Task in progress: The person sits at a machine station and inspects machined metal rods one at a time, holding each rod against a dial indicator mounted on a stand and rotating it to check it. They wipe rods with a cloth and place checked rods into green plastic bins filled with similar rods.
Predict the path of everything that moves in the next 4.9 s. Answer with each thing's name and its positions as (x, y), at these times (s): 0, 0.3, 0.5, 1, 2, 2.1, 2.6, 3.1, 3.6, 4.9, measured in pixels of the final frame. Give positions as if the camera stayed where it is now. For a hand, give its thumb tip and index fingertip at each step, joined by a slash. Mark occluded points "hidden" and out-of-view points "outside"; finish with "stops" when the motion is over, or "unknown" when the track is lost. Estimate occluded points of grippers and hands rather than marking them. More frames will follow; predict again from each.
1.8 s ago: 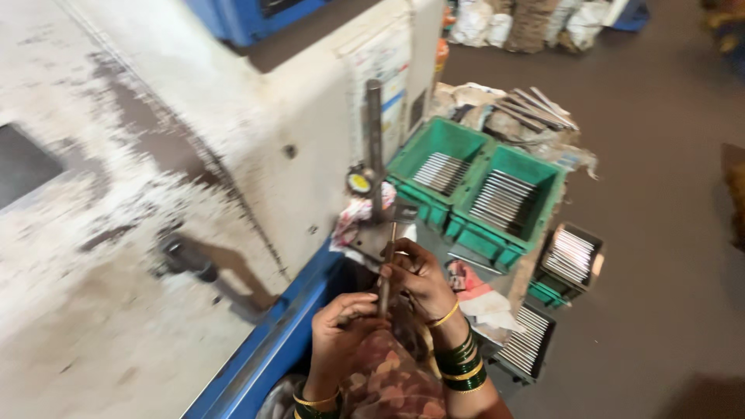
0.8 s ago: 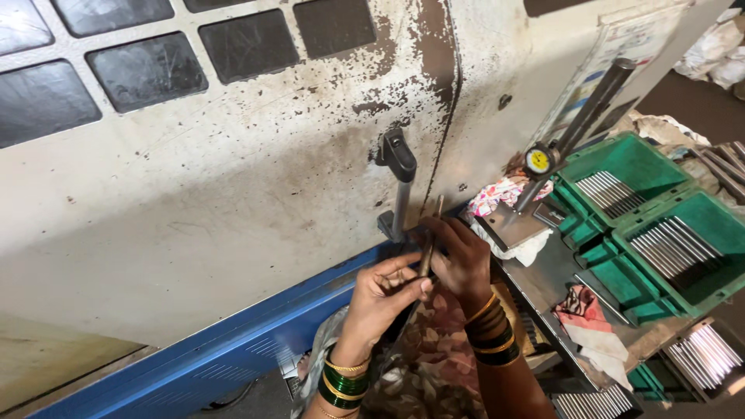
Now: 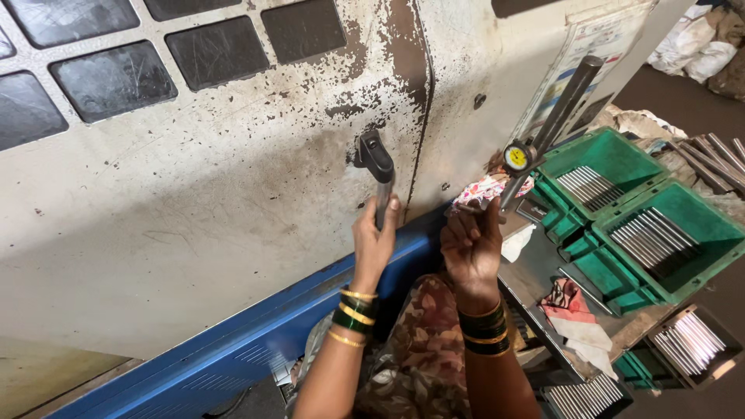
steel rod: (477, 212) (466, 218) (464, 223) (460, 220) (401, 141) (392, 137) (367, 76) (384, 74) (378, 75) (344, 64)
steel rod: hidden hidden hidden hidden (325, 52) (325, 52) (341, 59) (364, 71) (387, 83) (378, 94)
white sliding machine door with handle: (204, 163) (198, 160) (191, 159) (178, 171) (134, 189) (130, 190) (116, 203) (106, 209) (106, 208) (113, 204)
left hand: (395, 202)/(391, 204) (392, 195)/(392, 213) (388, 191)/(392, 205) (363, 188)/(364, 192) (301, 233)/(300, 236) (294, 238)/(297, 242) (284, 261)/(284, 266) (281, 266)/(285, 274) (279, 265)/(283, 272) (275, 273)/(276, 280)
right hand: (498, 202)/(478, 214) (481, 206)/(464, 220) (477, 210)/(458, 221) (468, 206)/(445, 209) (401, 125)/(391, 143) (386, 119)/(381, 130) (350, 57)/(351, 68) (391, 50)/(378, 67) (382, 45)/(362, 74) (354, 80)/(361, 55)

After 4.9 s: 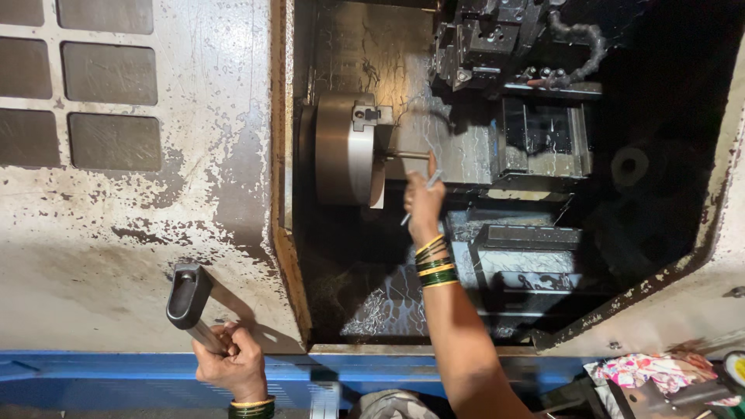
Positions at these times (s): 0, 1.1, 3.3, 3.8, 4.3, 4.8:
steel rod: (423, 197) (407, 203) hidden hidden hidden outside
white sliding machine door with handle: (116, 204) (124, 208) (235, 184) (255, 182) (271, 190) (271, 225)
left hand: (228, 323)/(225, 330) (234, 328)/(226, 331) (376, 325)/(361, 333) (366, 341)/(350, 349) (371, 321)/(357, 325) (360, 346)/(340, 308)
right hand: (409, 174)/(430, 153) (390, 186)/(426, 153) unknown

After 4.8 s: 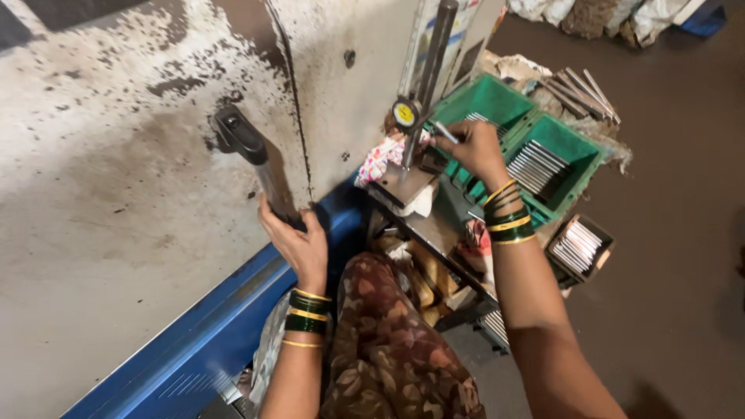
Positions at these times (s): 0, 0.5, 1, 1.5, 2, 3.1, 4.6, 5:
steel rod: (447, 134) (452, 228) (437, 235) (445, 248) (453, 262) (437, 220) (347, 236) (340, 242)
white sliding machine door with handle: (134, 163) (149, 163) stops
red and white wiping cloth: (477, 247) (477, 247) (482, 250) (452, 227) (467, 244) (432, 231) (414, 190) (424, 196)
left hand: (303, 209)/(266, 194) (424, 251)/(417, 233) (438, 253)/(436, 251) (433, 262)/(438, 254) (447, 274)/(451, 271) (417, 253)/(421, 235) (353, 231)/(369, 237) (346, 236)/(365, 239)
right hand: (435, 141)/(443, 131) (442, 224)/(446, 220) (459, 255)/(475, 232) (447, 244)/(463, 219) (493, 215)/(468, 219) (428, 249)/(428, 223) (384, 199)/(389, 174) (395, 195)/(403, 174)

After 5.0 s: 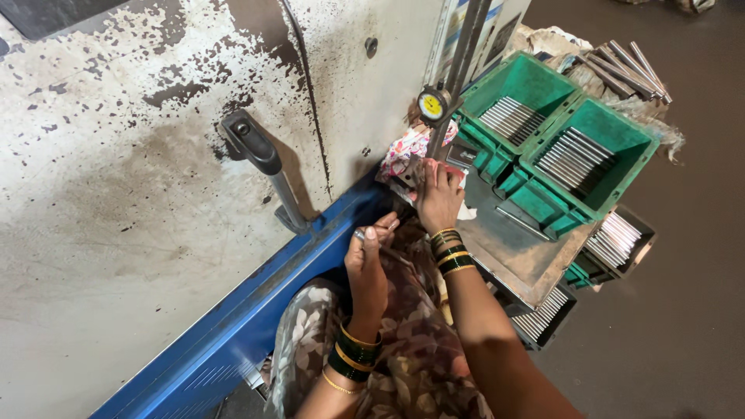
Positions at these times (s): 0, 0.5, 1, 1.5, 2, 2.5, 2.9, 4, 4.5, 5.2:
steel rod: (363, 235) (385, 229) (431, 220) (432, 192) (426, 194) (430, 192) (430, 183) hidden hidden hidden
red and white wiping cloth: (452, 186) (503, 232) (523, 252) stops
left hand: (369, 230)/(389, 232) (390, 225)/(409, 218) (436, 215)/(435, 194) (417, 201)/(411, 188) (428, 201)/(426, 195) (433, 202)/(430, 194) (431, 195)/(428, 185) (430, 183)/(427, 176) stops
right hand: (420, 184)/(428, 161) (487, 231)/(493, 209) (431, 248)/(434, 218) (433, 191)/(432, 185) (431, 185)/(435, 182) (435, 187)/(441, 185) (433, 179)/(438, 177) (431, 167)/(438, 164) stops

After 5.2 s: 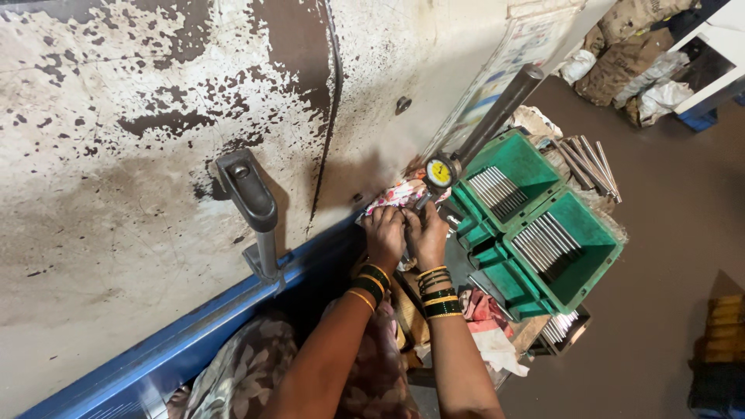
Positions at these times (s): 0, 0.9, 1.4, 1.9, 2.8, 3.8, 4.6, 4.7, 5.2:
steel rod: hidden hidden hidden hidden hidden (463, 230) (466, 223) (470, 221) (474, 215)
left hand: (404, 224)/(403, 217) (401, 229)/(400, 218) (402, 226)/(400, 216) (399, 222)/(399, 215) (398, 221)/(397, 215) (424, 275)/(424, 270) (415, 270)/(418, 265) (415, 269)/(418, 265) (412, 264)/(414, 260)
right hand: (409, 210)/(416, 210) (409, 216)/(418, 215) (407, 213)/(418, 217) (406, 210)/(416, 213) (405, 210)/(416, 210) (449, 217)/(450, 234) (448, 215)/(447, 226) (450, 214)/(449, 223) (457, 202)/(454, 215)

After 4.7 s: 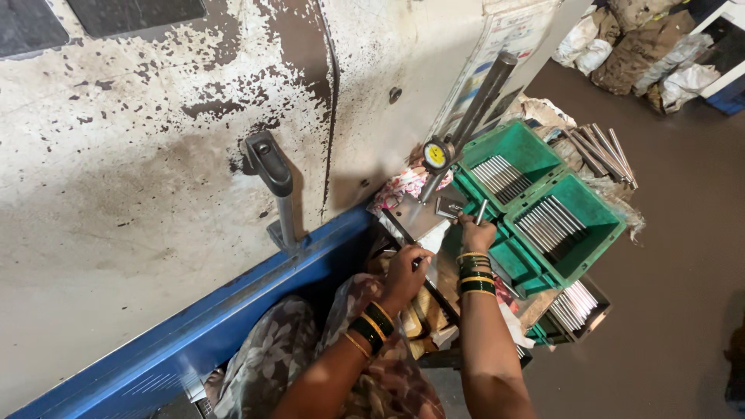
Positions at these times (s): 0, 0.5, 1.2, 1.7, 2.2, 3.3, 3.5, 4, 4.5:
steel rod: (481, 213) (485, 207) (499, 196) (492, 227) (460, 266) (407, 287) (403, 288) (433, 278) (402, 288)
dark slotted snap gauge plate: (451, 208) (453, 204) (459, 196) (453, 217) (404, 272) (382, 299) stops
left hand: (428, 259)/(430, 255) (425, 255)/(426, 251) (420, 259)/(422, 253) (427, 244)/(427, 236) (399, 246)/(412, 254) (394, 253)/(400, 277) (392, 255)/(400, 275) (388, 256)/(389, 278) (390, 259)/(393, 277)
right hand: (461, 207)/(461, 216) (467, 195)/(465, 208) (483, 185)/(485, 194) (473, 221)/(469, 231) (442, 271)/(448, 264) (417, 297)/(413, 282) (414, 298)/(408, 280) (428, 299)/(438, 280) (419, 294)/(415, 286)

